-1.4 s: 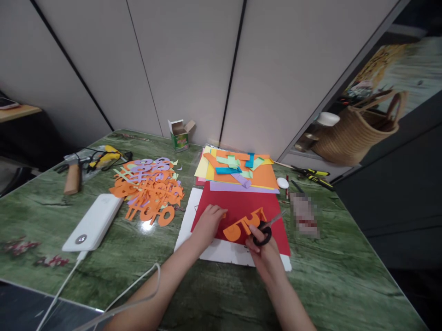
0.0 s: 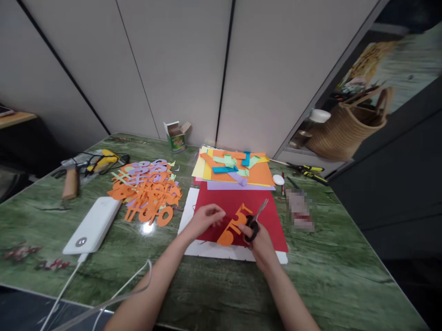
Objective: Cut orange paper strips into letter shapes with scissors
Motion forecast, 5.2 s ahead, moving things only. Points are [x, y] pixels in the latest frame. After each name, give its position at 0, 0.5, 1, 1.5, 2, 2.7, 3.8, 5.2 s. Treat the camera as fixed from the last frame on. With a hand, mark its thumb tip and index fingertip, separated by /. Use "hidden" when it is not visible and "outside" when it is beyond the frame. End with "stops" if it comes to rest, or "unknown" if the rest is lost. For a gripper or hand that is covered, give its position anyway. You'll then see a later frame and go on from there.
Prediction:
black-handled scissors: [254, 222] [251, 224] [229, 239] stops
orange paper strip with cut letter shapes: [234, 225] [232, 231] [209, 197] [218, 207] stops
left hand: [225, 215]/[225, 216] [225, 241]/[224, 240] [214, 204]/[212, 205] [223, 213]/[220, 214] stops
right hand: [239, 224]/[244, 225] [236, 226]/[241, 225] [227, 238]/[226, 252] [226, 238]/[225, 251] [227, 238]/[225, 251] [228, 238]/[226, 252] [229, 237]/[226, 252] [228, 234]/[226, 249]

